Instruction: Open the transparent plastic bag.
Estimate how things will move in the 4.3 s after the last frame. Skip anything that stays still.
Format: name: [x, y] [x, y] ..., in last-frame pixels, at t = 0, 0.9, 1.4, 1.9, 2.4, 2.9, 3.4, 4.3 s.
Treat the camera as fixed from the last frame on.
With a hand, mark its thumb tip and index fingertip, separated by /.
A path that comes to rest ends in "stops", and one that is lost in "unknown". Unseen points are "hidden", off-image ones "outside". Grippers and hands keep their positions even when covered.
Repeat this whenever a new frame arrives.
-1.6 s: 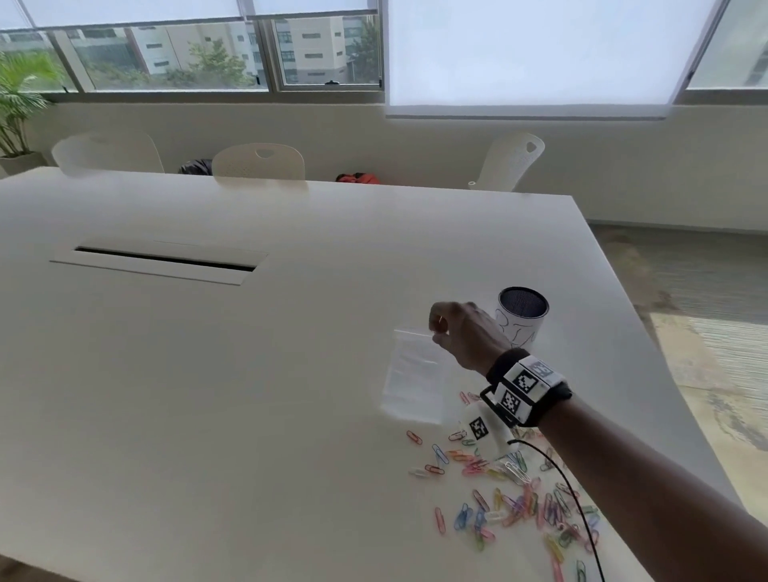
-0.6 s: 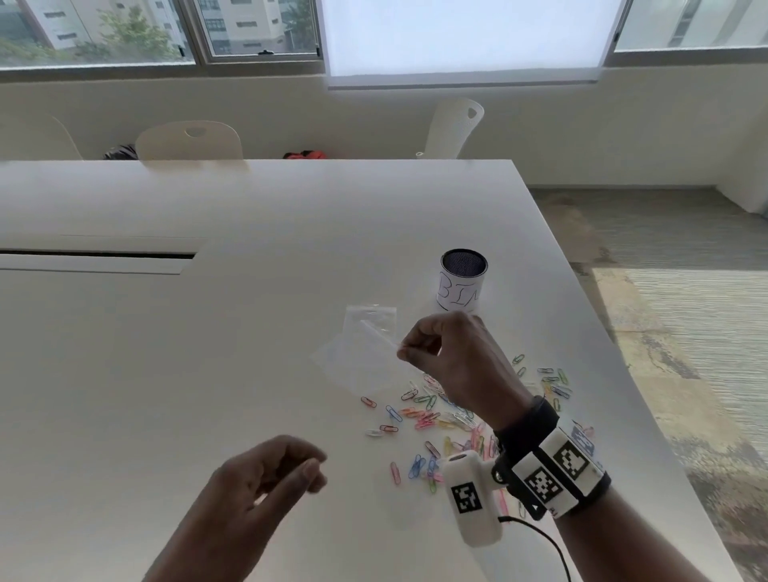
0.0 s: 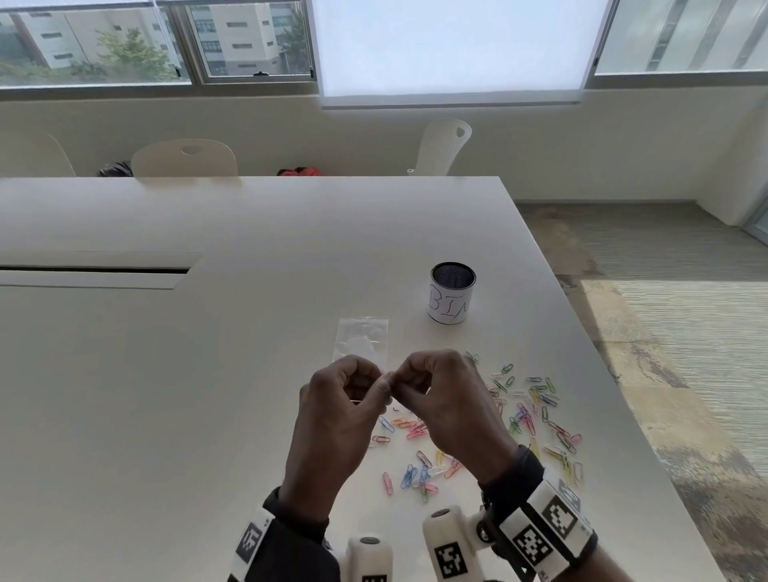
transparent plastic bag: [364, 374] [377, 373] [379, 373] [376, 366] [381, 363] [386, 366] [375, 375] [347, 371]
left hand: [390, 374]/[388, 383] [384, 382]/[386, 384] [379, 380]/[378, 382] [361, 377]/[365, 371] [364, 377]/[366, 373] [393, 416]/[366, 333] [384, 414]/[388, 337] [367, 402]/[354, 347]
right hand: [386, 379]/[393, 391] [387, 385]/[395, 382] [393, 380]/[398, 385] [401, 366]/[407, 367] [398, 375]/[408, 366] [406, 366]/[416, 366] [388, 371]/[400, 361] [404, 358]/[412, 361]

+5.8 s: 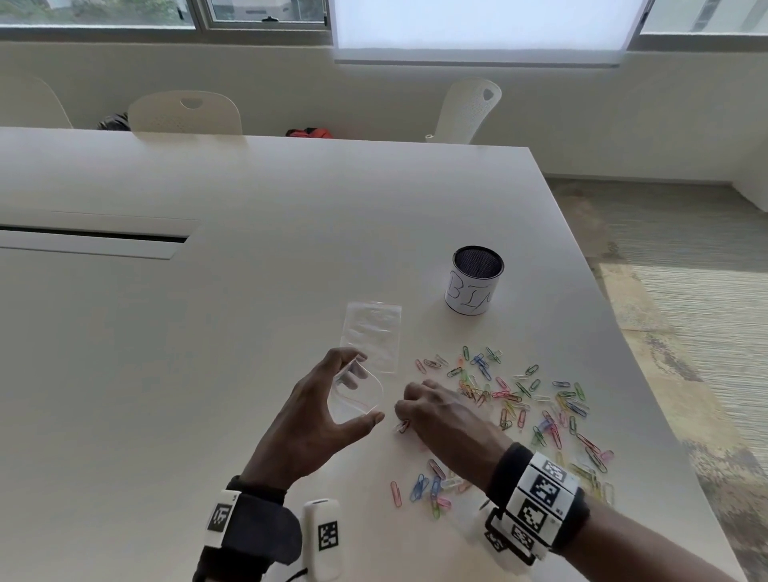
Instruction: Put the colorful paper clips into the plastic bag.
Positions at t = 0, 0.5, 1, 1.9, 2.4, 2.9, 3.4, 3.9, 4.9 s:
transparent plastic bag: [356, 388] [365, 389] [360, 388] [365, 386] [365, 384] [366, 383] [370, 384] [371, 383] [376, 383]
small bunch of colorful paper clips: [403, 426] [408, 373] [362, 366] hidden hidden hidden hidden hidden hidden
small bunch of colorful paper clips: hidden hidden hidden hidden hidden hidden [427, 366] [427, 366] [447, 397]
left hand: [380, 418]/[365, 364] [389, 417]/[372, 365] [386, 412]/[371, 368] [388, 407]/[370, 361] [388, 408]/[368, 362] [390, 408]/[371, 364] [394, 411]/[377, 359] stops
right hand: [406, 412]/[403, 421] [412, 377]/[412, 373] [369, 372]/[368, 367] [383, 404]/[388, 381] [405, 400]/[404, 376] [388, 361]/[379, 355] [487, 339]/[478, 329] [443, 349]/[432, 351] [450, 382]/[451, 393]

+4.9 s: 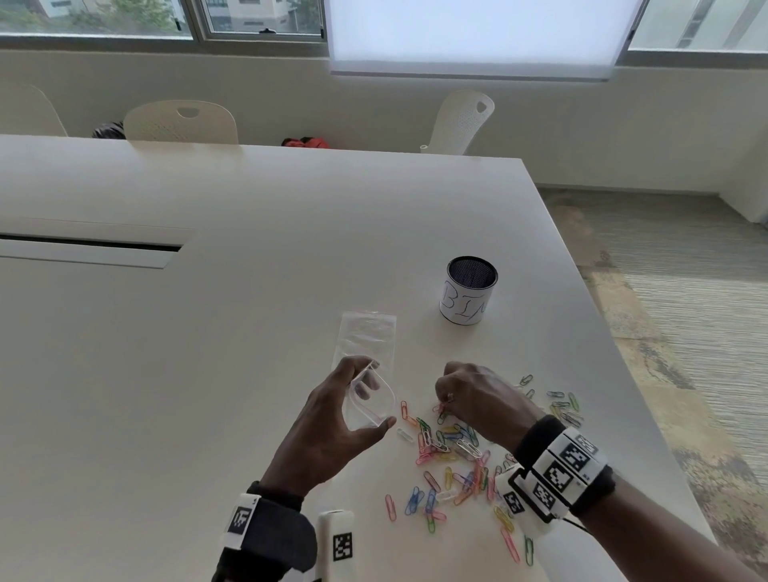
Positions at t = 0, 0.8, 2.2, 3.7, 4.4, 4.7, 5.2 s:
transparent plastic bag: [371, 395] [378, 398] [372, 402] [400, 408] [389, 415] [391, 414] [399, 411]
small bunch of colorful paper clips: [442, 408] [403, 370] hidden hidden hidden hidden hidden
small bunch of colorful paper clips: hidden hidden [433, 426] [425, 407] hidden hidden hidden
left hand: [394, 423]/[378, 372] [407, 422]/[383, 375] [400, 427]/[376, 378] [427, 430]/[402, 391] [422, 433]/[394, 393] [422, 436]/[397, 394] [427, 434]/[403, 386]
right hand: [445, 393]/[446, 404] [402, 372]/[402, 367] [417, 444]/[411, 420] [420, 391]/[417, 382] [426, 380]/[422, 376] [522, 367]/[514, 361] [483, 395]/[472, 392]

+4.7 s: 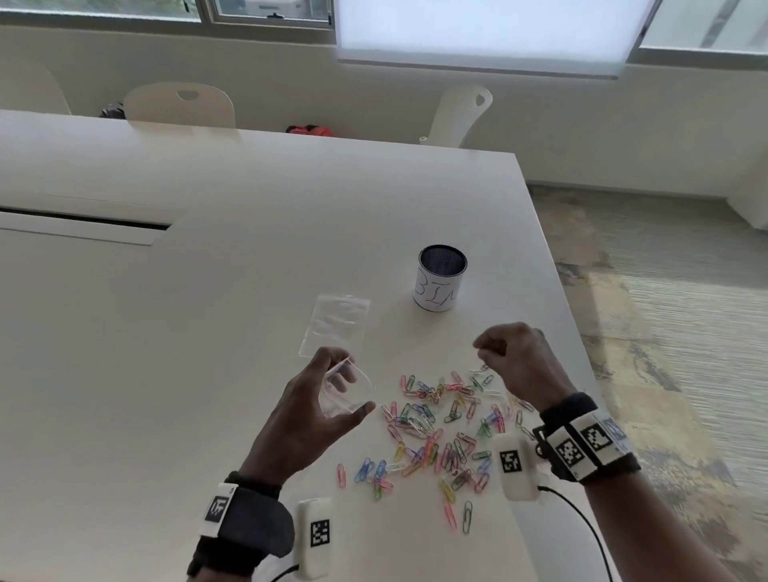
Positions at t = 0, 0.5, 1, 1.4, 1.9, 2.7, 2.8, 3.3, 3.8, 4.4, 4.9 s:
transparent plastic bag: [344, 388] [351, 385] [354, 384] [360, 381] [361, 379] [352, 394] [353, 391] [353, 380] stops
small bunch of colorful paper clips: hidden [427, 392] [422, 402] [424, 400] [416, 366] hidden hidden hidden hidden hidden hidden
left hand: [372, 409]/[351, 369] [377, 407]/[357, 362] [377, 410]/[361, 363] [382, 406]/[364, 359] [387, 403]/[368, 356] [380, 407]/[368, 367] [381, 405]/[365, 365] [380, 397]/[358, 355] stops
right hand: [479, 351]/[472, 346] [441, 376]/[433, 374] [412, 419]/[415, 378] [433, 386]/[430, 400] [415, 375]/[411, 363] [350, 376]/[341, 374] [352, 367]/[345, 366] [427, 391]/[422, 387] [375, 425]/[379, 404] [397, 425]/[390, 415] [414, 414]/[414, 410]

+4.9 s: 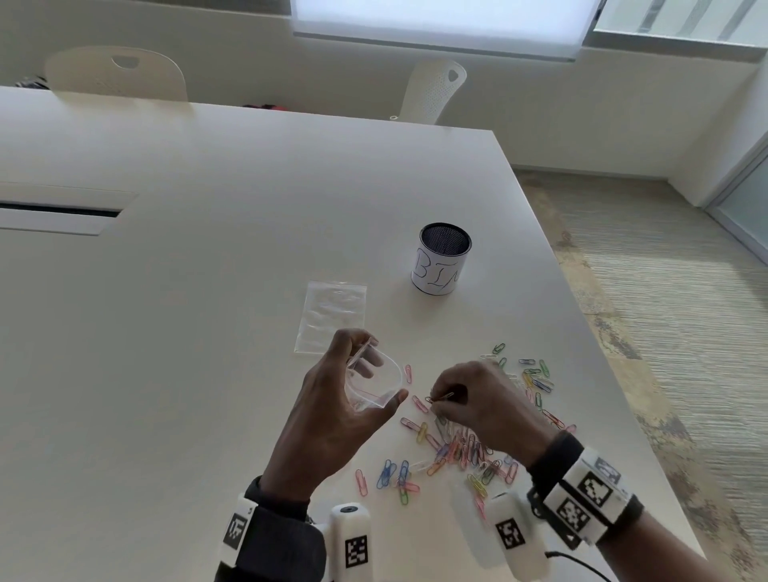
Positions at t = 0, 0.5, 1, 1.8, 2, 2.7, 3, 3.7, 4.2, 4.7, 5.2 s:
transparent plastic bag: [374, 378] [376, 378] [367, 392] [360, 373] [363, 374] [366, 376] [371, 377] [377, 379] [381, 376] [374, 389] [378, 377]
small bunch of colorful paper clips: [434, 401] [408, 358] hidden hidden hidden hidden hidden hidden hidden hidden hidden
small bunch of colorful paper clips: hidden hidden hidden hidden hidden [422, 412] [432, 416] [421, 412] [432, 350] [373, 371] hidden
left hand: [405, 397]/[375, 350] [407, 396]/[377, 349] [401, 397]/[378, 356] [388, 389]/[360, 348] [390, 391]/[363, 349] [392, 391]/[367, 349] [399, 393]/[373, 350] [406, 397]/[379, 347] stops
right hand: [434, 407]/[433, 403] [411, 363]/[409, 352] [367, 369]/[358, 364] [393, 508]/[380, 495] [412, 452]/[411, 452] [416, 415]/[405, 392] [419, 436]/[404, 408] [428, 403]/[427, 419] [427, 352]/[426, 345] [378, 375]/[364, 365] [404, 426]/[401, 411]

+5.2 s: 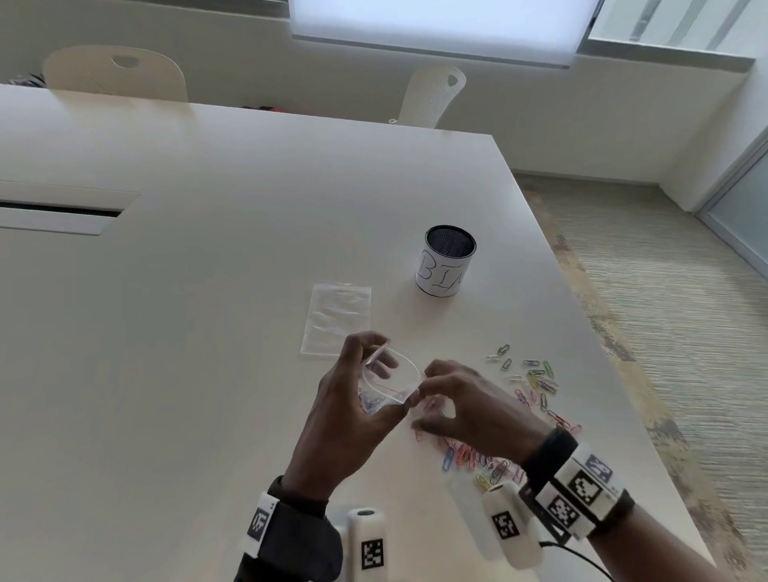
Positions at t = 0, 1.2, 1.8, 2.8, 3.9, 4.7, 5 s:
small bunch of colorful paper clips: [433, 416] [445, 422] [460, 407] hidden hidden hidden hidden
small bunch of colorful paper clips: hidden hidden hidden hidden [506, 365] [514, 397] [497, 390]
left hand: [414, 397]/[387, 346] [413, 398]/[387, 350] [412, 398]/[388, 352] [412, 397]/[389, 354] [418, 401]/[395, 354] stops
right hand: [413, 427]/[409, 412] [442, 432]/[436, 428] [461, 411]/[459, 407] [424, 352]/[411, 349] [523, 365]/[509, 364] [511, 438]/[496, 371] [487, 401]/[485, 378]

